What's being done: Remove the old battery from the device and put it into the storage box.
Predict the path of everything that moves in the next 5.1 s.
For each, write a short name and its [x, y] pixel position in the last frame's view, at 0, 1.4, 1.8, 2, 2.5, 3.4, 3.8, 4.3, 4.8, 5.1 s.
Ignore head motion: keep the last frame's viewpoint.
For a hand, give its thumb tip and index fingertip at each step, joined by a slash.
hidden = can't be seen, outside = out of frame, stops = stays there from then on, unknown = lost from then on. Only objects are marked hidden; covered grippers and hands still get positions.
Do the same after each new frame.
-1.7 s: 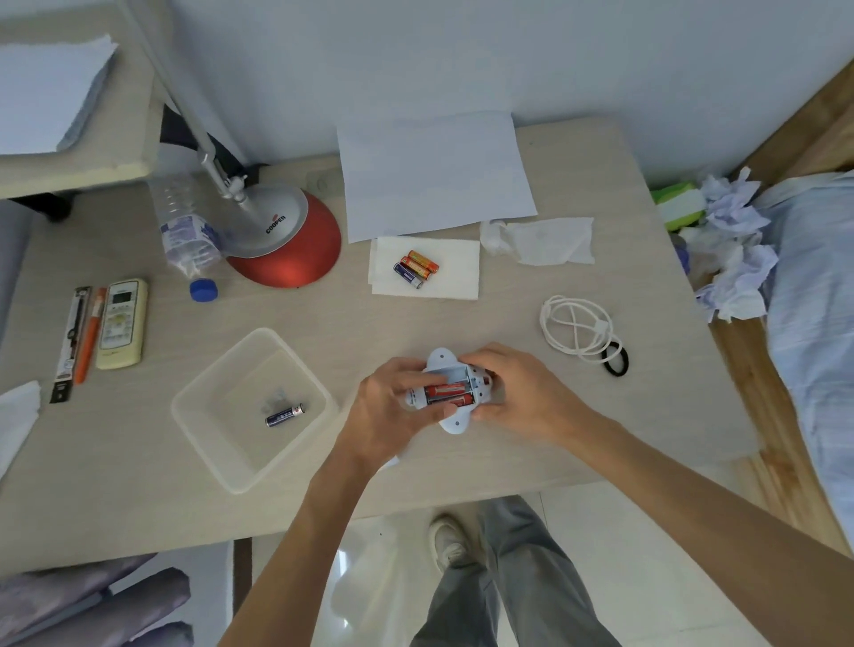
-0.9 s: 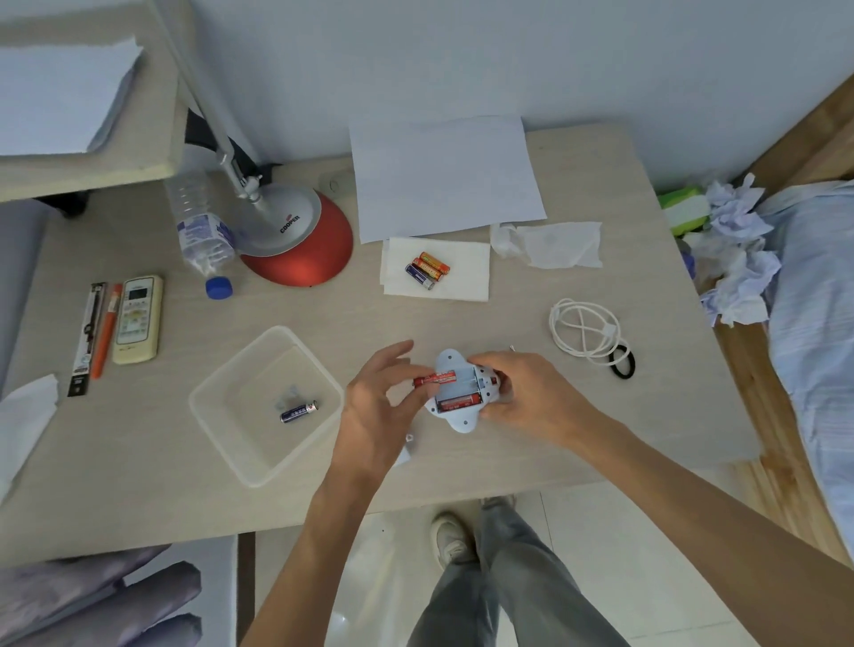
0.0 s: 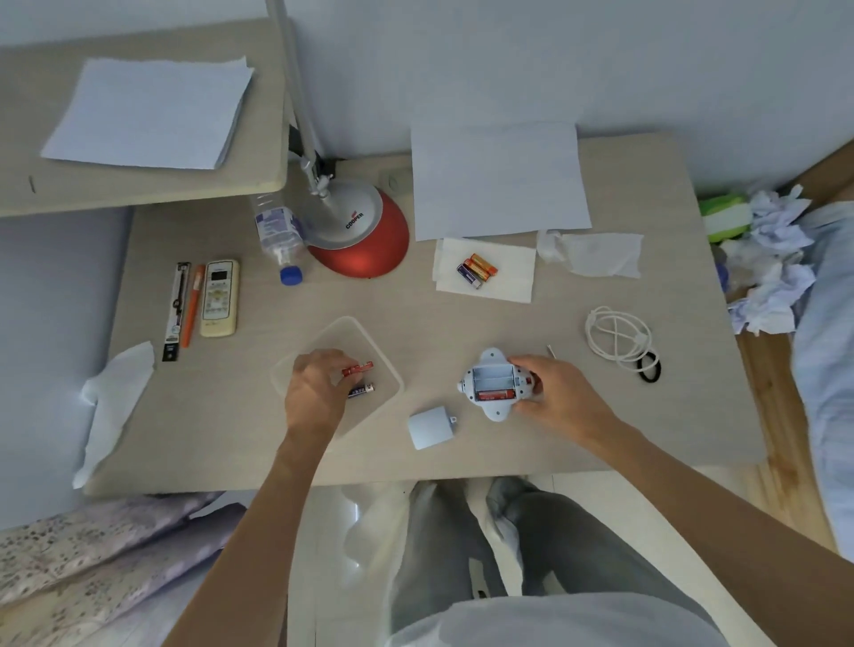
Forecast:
red battery: [356, 368] [351, 344] stops
left hand: [358, 376]/[355, 367] [495, 413]/[519, 391] [494, 414]/[514, 392] [494, 416]/[517, 390] [494, 415]/[516, 392] [496, 414]/[514, 387] [499, 414]/[519, 391] [498, 415]/[518, 386] [515, 405]/[509, 378] [506, 394]/[501, 380]

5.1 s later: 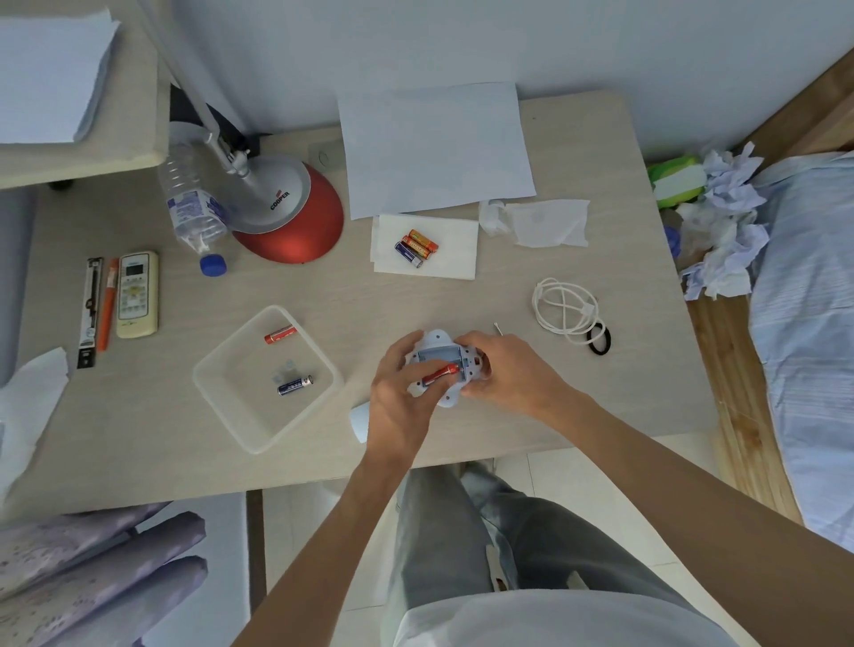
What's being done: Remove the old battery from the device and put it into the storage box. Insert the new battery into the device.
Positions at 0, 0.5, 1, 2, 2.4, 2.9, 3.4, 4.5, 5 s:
red battery: [440, 374] [269, 371] [289, 371] [280, 341] stops
dark blue battery: [408, 255] [408, 255] [408, 255] [406, 253] [396, 257] [422, 355] [433, 352] [430, 360] [438, 360]
left hand: [449, 375]/[444, 361] [284, 373]/[277, 356] [299, 379]/[297, 365] [424, 262]/[397, 241] [413, 268]/[391, 249] [414, 370]/[428, 339] [428, 363]/[431, 352] [440, 361]/[434, 351] [464, 363]/[451, 353]

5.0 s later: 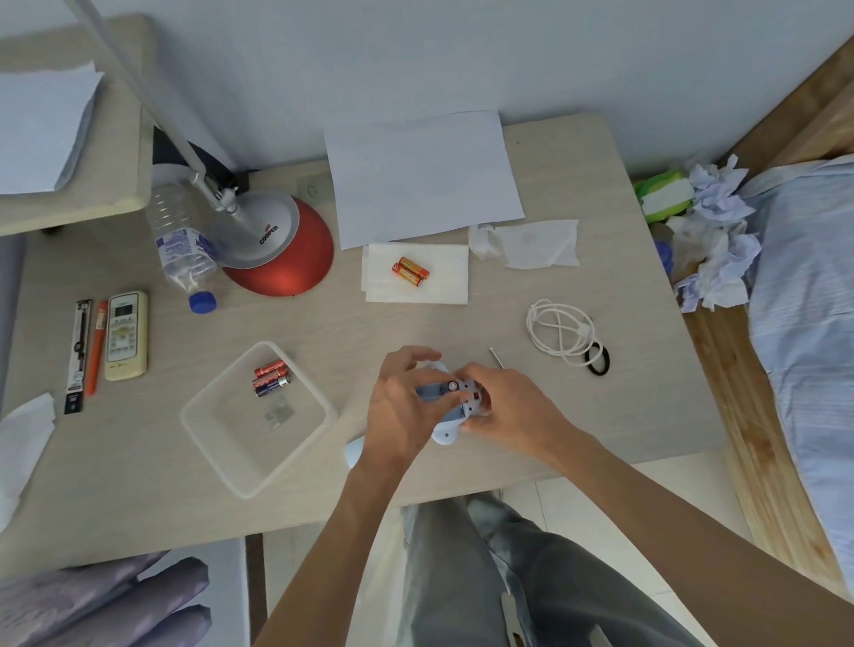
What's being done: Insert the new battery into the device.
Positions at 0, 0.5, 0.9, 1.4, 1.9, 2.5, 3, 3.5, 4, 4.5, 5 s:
orange battery: [407, 275] [407, 275] [407, 275] [407, 275] [402, 269] [416, 400] [427, 405] [439, 404] stops
left hand: [461, 391]/[447, 380] [458, 382]/[453, 369] [447, 393]/[434, 362] [435, 344]/[412, 312] [420, 277]/[388, 253] [431, 415]/[422, 390] [428, 415]/[430, 400] [432, 411]/[437, 403] [437, 403]/[423, 378] [446, 402]/[425, 373] [417, 285]/[421, 256]

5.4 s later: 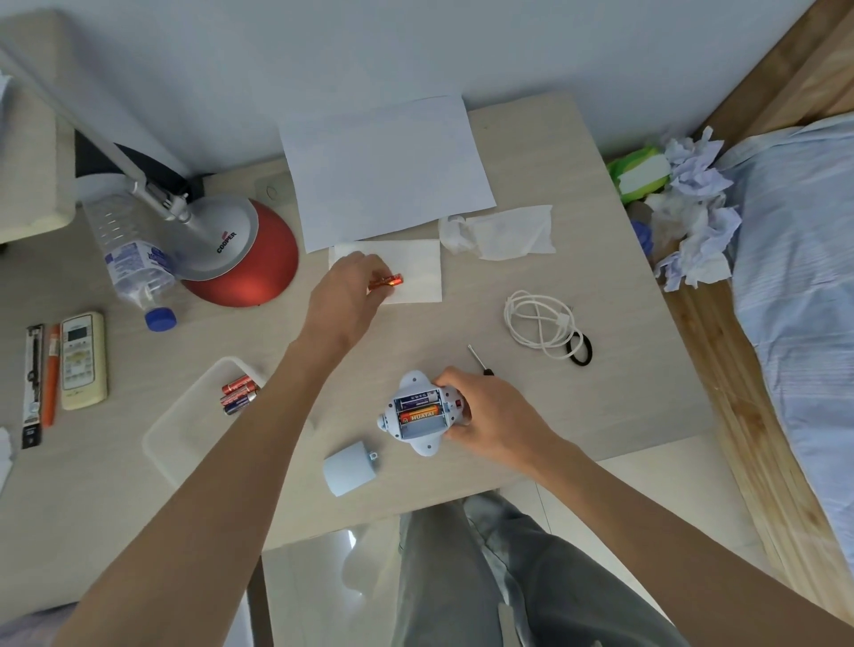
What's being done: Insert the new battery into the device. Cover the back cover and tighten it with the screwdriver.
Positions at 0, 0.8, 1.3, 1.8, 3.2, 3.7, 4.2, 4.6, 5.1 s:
orange battery: [387, 282] [419, 417] [429, 429] [421, 428] [422, 440] [419, 434] stops
pale blue battery cover: [348, 468] [348, 468] [348, 468] [348, 468] [348, 468] [348, 468] [347, 475] [349, 474] [387, 443]
left hand: [387, 287]/[386, 281] [423, 424]/[426, 403] [427, 420]/[427, 414] [449, 428]/[419, 378] [441, 431]/[417, 380] [436, 425]/[418, 384] [370, 499]/[346, 446] [359, 490]/[350, 450] [403, 446]/[388, 402]
right hand: [447, 421]/[442, 392] [441, 425]/[446, 398] [439, 426]/[445, 395] [435, 425]/[440, 392] [446, 426]/[444, 400] [443, 427]/[427, 384] [441, 426]/[426, 380] [440, 429]/[425, 385] [438, 428]/[429, 397]

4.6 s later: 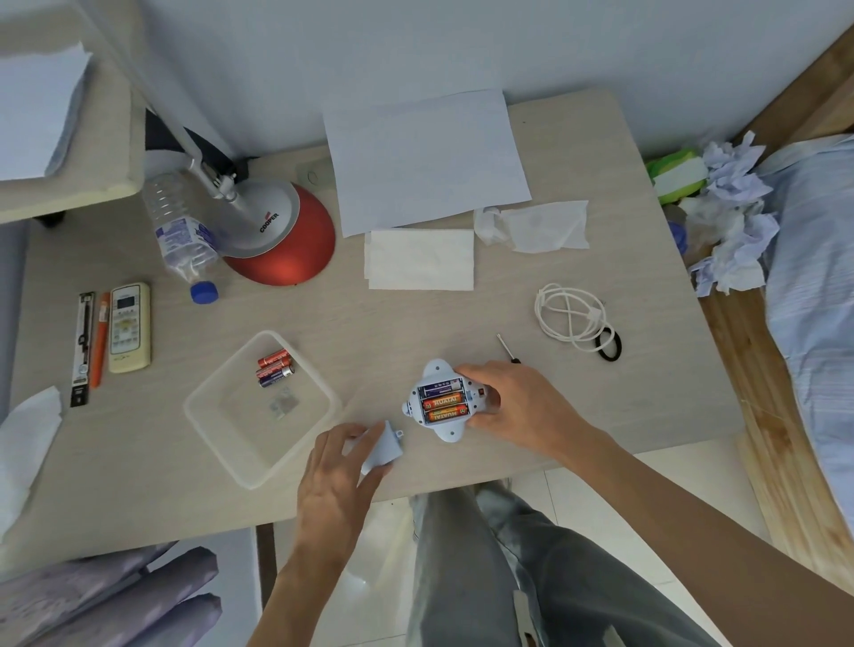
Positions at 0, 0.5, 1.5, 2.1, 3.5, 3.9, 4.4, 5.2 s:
pale blue battery cover: [382, 446] [432, 410] [446, 395] [443, 394] [447, 396] [442, 395] [418, 409] [412, 418]
small black screwdriver: [514, 359] [514, 359] [514, 359] [514, 359] [516, 363] [519, 367] [502, 383] [503, 388]
left hand: [382, 469]/[376, 429] [431, 426]/[419, 382] [438, 419]/[427, 376] [439, 422]/[421, 375] [443, 431]/[428, 380] [448, 426]/[429, 375] stops
right hand: [466, 414]/[453, 371] [464, 413]/[456, 382] [463, 413]/[451, 379] [453, 405]/[445, 375] [497, 375]/[514, 364] [527, 374]/[536, 379] [510, 379]/[508, 379] [507, 382]/[507, 386]

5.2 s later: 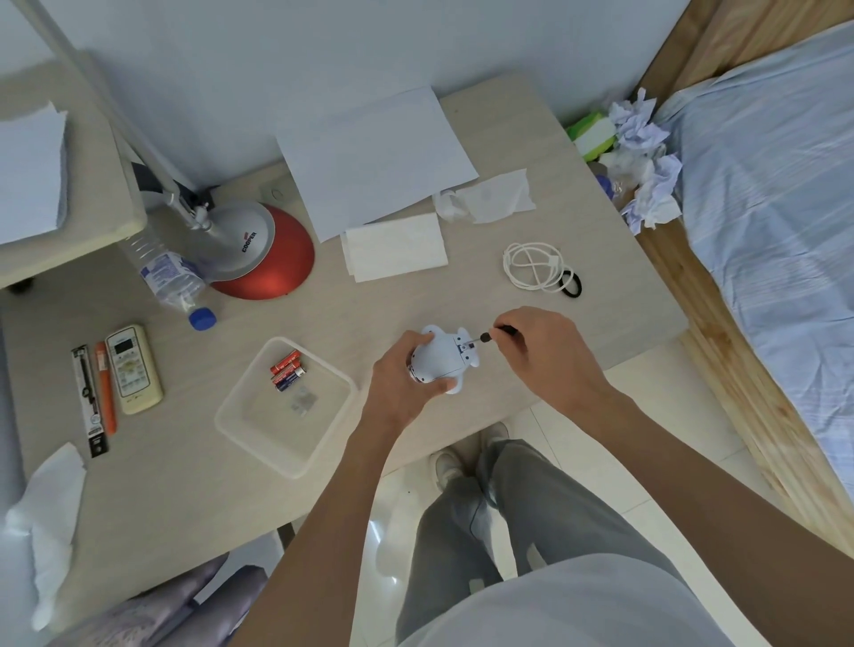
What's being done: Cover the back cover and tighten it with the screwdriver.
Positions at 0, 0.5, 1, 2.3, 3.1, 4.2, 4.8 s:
right hand: [499, 327]/[499, 332] [495, 328]/[498, 335] [494, 330]/[487, 328] [482, 340]/[492, 341] [474, 323]/[500, 332] [474, 329]/[500, 343] [488, 337]/[482, 339]

